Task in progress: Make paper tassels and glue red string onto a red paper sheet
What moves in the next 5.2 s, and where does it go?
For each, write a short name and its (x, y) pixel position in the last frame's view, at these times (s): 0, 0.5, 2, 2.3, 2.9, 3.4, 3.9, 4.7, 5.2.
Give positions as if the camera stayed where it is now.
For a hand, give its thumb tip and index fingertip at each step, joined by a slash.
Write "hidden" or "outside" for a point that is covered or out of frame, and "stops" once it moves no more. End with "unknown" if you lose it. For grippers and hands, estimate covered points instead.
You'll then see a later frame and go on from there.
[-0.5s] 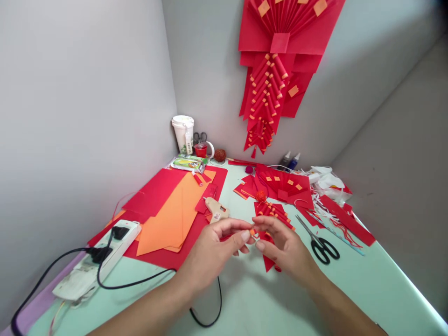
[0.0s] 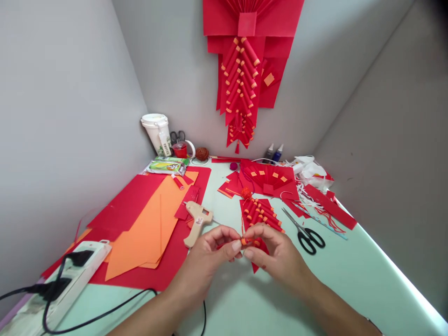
red paper tassel with orange band: (240, 244) (240, 247) (240, 248) (238, 249) (238, 251) (239, 249) (239, 249) (238, 247) (231, 248)
left hand: (243, 242)/(239, 244) (243, 245)/(240, 248) (242, 245)/(242, 251) (238, 241)/(243, 250) (240, 242)/(243, 254) (241, 245)/(244, 256) (243, 244)/(245, 255) (244, 246)/(243, 249) (242, 247)/(240, 246)

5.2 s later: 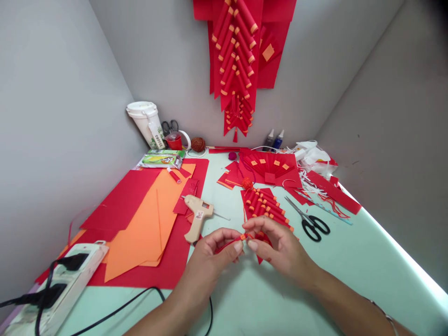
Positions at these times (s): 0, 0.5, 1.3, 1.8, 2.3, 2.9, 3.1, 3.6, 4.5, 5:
cream hot glue gun: (199, 212) (199, 212) (199, 212) (199, 212) (199, 212) (199, 212) (197, 212) (199, 207) (207, 167) (236, 214)
red paper tassel with orange band: (233, 243) (230, 245) (231, 249) (232, 250) (231, 255) (199, 313) (204, 316) (210, 322) (205, 315) (179, 296)
red string: (245, 220) (245, 224) (245, 225) (245, 224) (243, 231) (226, 271) (227, 280) (231, 284) (228, 265) (220, 269)
left hand: (246, 242)/(243, 240) (245, 243)/(243, 241) (242, 247)/(249, 241) (241, 249)/(249, 246) (240, 256)/(248, 258) (210, 309)/(221, 308) (212, 315)/(223, 312) (215, 323)/(229, 320) (211, 314)/(223, 310) (192, 289)/(200, 285)
right hand: (249, 244)/(244, 230) (253, 239)/(248, 234) (250, 243)/(245, 246) (248, 242)/(248, 248) (250, 233)/(249, 239) (191, 226)/(208, 241) (187, 229)/(204, 240) (194, 225)/(201, 228) (185, 203)/(192, 193) (230, 234)/(227, 227)

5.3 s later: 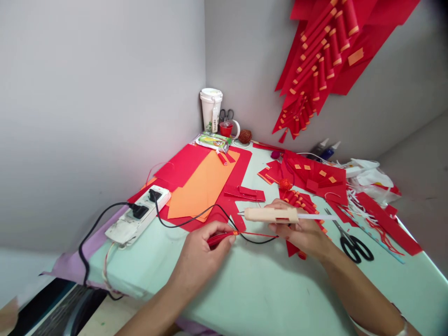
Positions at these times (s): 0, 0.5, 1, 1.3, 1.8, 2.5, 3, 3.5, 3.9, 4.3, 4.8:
cream hot glue gun: (272, 216) (266, 229) stops
red string: (259, 234) (267, 220) hidden hidden hidden hidden hidden hidden hidden hidden hidden
right hand: (270, 225)/(265, 217) (270, 235)/(259, 232) (269, 235)/(261, 236) (267, 234)/(262, 238) (265, 233)/(264, 239) (263, 230)/(266, 240) (265, 231)/(267, 240) stops

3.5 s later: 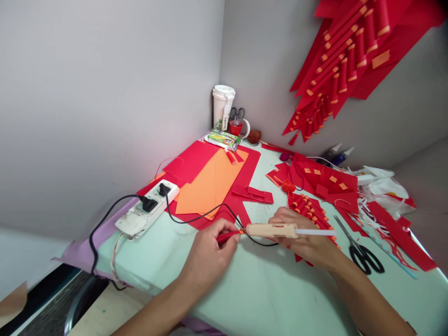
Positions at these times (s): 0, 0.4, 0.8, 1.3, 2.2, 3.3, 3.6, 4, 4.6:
cream hot glue gun: (272, 231) (272, 231) (273, 230) (273, 231) (273, 231) (284, 204) (265, 184) (262, 179) (258, 199)
red paper tassel with orange band: (227, 236) (228, 236) (229, 236) (228, 236) (228, 236) (239, 248) (248, 265) (252, 275) (253, 275)
red string: hidden hidden hidden hidden hidden (271, 246) (276, 243) (277, 256) (280, 259)
left hand: (238, 235)/(238, 239) (238, 235)/(238, 238) (238, 235)/(238, 238) (239, 236)/(238, 238) (239, 236)/(239, 238) (247, 249)/(248, 252) (254, 269)/(260, 270) (257, 283)/(262, 282) (259, 282)/(263, 282)
right hand: (275, 234)/(278, 243) (275, 234)/(279, 243) (277, 234)/(279, 244) (276, 233)/(280, 244) (274, 235)/(274, 242) (278, 217)/(279, 217) (265, 196)/(269, 202) (260, 188)/(270, 200) (257, 207)/(258, 209)

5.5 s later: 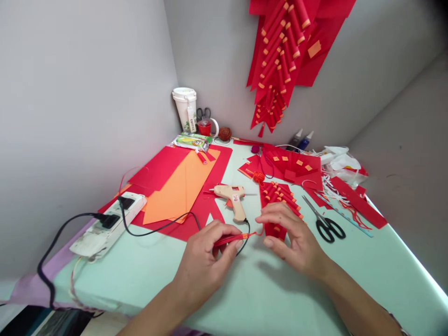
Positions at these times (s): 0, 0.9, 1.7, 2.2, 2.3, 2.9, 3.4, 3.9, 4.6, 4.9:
black-handled scissors: (323, 222) (321, 217) (307, 237) (298, 251) (297, 251) (297, 252) (296, 252) stops
red string: (257, 232) (259, 216) (261, 220) stops
right hand: (263, 239)/(257, 225) (327, 227)/(324, 219) (315, 245)/(296, 228) (302, 259)/(283, 247) (301, 258)/(282, 246) (301, 258)/(284, 247) (301, 261)/(283, 249) (302, 263)/(283, 251) (307, 263)/(284, 248) (306, 265)/(283, 250)

